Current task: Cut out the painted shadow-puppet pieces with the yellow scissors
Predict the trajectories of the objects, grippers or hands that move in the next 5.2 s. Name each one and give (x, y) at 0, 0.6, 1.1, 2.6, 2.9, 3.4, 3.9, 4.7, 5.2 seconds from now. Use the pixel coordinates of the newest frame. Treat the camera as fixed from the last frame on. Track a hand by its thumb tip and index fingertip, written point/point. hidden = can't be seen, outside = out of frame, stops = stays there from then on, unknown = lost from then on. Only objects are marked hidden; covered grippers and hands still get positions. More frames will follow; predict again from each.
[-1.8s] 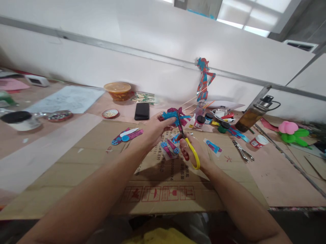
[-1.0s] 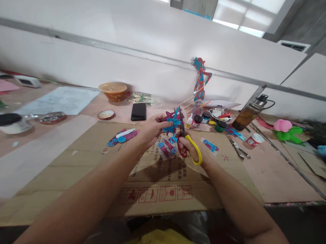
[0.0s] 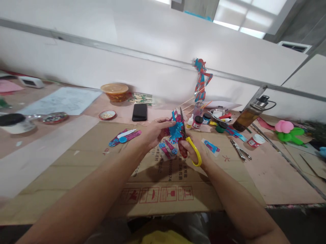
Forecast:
yellow and red handled scissors: (186, 138) (188, 138) (188, 139) (185, 141) (185, 139) hidden hidden (198, 132) (182, 138)
blue and magenta puppet head piece: (176, 127) (179, 130) (179, 131) (179, 131) (177, 130) (177, 140) (179, 134) (177, 126) (167, 119)
left hand: (180, 124)/(175, 123) (183, 127)/(176, 130) (183, 127)/(177, 128) (182, 122)/(172, 124) (180, 121)/(170, 123) (186, 135)/(181, 135) (183, 137)/(179, 132) (183, 129)/(175, 129) (179, 118)/(170, 125)
right hand: (178, 141)/(180, 145) (181, 142)/(187, 149) (180, 143)/(184, 145) (176, 142)/(185, 151) (175, 140)/(184, 150) unknown

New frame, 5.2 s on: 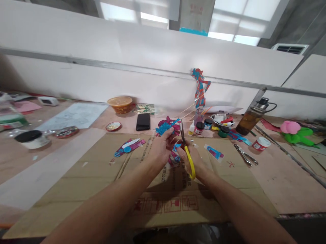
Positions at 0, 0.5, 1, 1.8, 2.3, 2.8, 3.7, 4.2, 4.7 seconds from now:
left hand: (180, 125)/(172, 132) (180, 128)/(173, 134) (180, 129)/(174, 134) (179, 129)/(173, 134) (180, 130)/(175, 134) (181, 130)/(175, 134) (181, 130)/(175, 133) (181, 129)/(176, 133) (184, 132)/(177, 134)
right hand: (176, 147)/(175, 143) (175, 148)/(174, 144) (176, 146)/(174, 144) (177, 145)/(175, 146) (178, 144)/(175, 146) (179, 143)/(177, 149) stops

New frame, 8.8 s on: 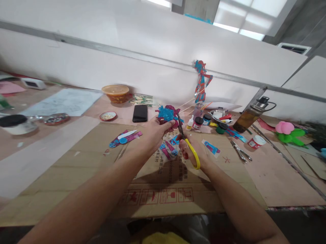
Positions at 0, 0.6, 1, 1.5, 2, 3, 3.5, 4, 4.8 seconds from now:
blue and magenta puppet head piece: (169, 115) (169, 115) (169, 115) (169, 114) (169, 114) (172, 116) (171, 117) (171, 120) (174, 132)
left hand: (180, 123)/(170, 120) (178, 122)/(170, 121) (178, 122)/(170, 121) (179, 122)/(171, 120) (179, 121)/(171, 120) (181, 124)/(174, 122) (181, 123)/(173, 122) (174, 120)/(164, 120) (181, 125)/(173, 126)
right hand: (177, 139)/(176, 142) (178, 137)/(172, 144) (177, 138)/(172, 140) (177, 139)/(179, 146) (177, 138)/(180, 147) (176, 138)/(175, 142) (177, 138)/(175, 141) (176, 140)/(181, 146) (179, 147)/(186, 156)

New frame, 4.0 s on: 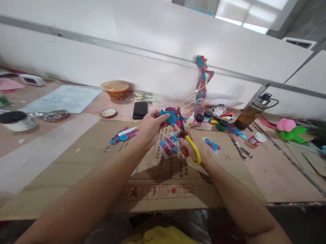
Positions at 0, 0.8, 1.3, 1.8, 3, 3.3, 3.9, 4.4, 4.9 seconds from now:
blue and magenta puppet head piece: (172, 117) (175, 128) (173, 129) (171, 124) (167, 126) (167, 126) (172, 128) (173, 131) (173, 131)
left hand: (174, 116)/(164, 116) (182, 121)/(173, 123) (179, 122)/(173, 125) (182, 123)/(174, 121) (173, 130)/(168, 118) (174, 128)/(167, 117) (181, 128)/(172, 121) (183, 126)/(174, 125) (181, 125)/(174, 125)
right hand: (176, 137)/(181, 143) (180, 143)/(187, 153) (180, 144)/(185, 151) (180, 141)/(186, 149) unknown

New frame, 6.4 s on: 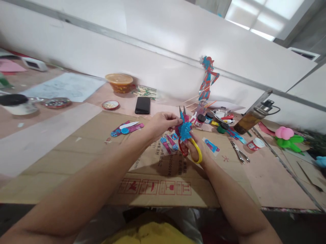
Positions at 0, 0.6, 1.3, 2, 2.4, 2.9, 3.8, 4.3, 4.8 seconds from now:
blue and magenta puppet head piece: (184, 129) (184, 128) (182, 129) (186, 125) (187, 124) (188, 122) stops
left hand: (190, 122)/(179, 125) (190, 123)/(180, 126) (183, 118)/(174, 120) (184, 119)/(177, 120) (185, 119)/(178, 121) stops
right hand: (180, 140)/(184, 143) (179, 138)/(187, 145) (179, 140)/(182, 143) (178, 138)/(187, 148) (177, 138)/(185, 149) (178, 138)/(179, 140) (178, 138)/(178, 140) (178, 137)/(179, 138) (178, 137)/(180, 142)

